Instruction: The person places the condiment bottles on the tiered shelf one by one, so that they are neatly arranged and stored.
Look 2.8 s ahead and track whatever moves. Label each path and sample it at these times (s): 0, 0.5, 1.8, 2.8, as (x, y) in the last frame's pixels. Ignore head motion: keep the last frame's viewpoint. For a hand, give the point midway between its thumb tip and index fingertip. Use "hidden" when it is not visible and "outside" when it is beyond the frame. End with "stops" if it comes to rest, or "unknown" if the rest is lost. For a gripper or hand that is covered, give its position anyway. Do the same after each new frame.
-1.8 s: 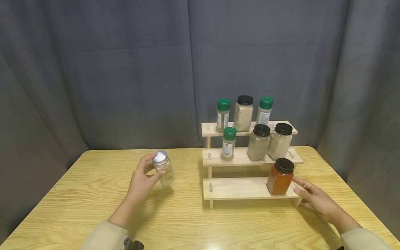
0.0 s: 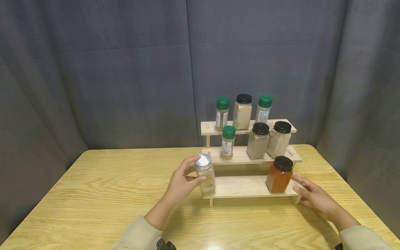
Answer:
glass spice jar with silver lid: (206, 174) (215, 175) (233, 175) (236, 175)
left hand: (204, 165) (214, 166) (231, 167) (234, 165)

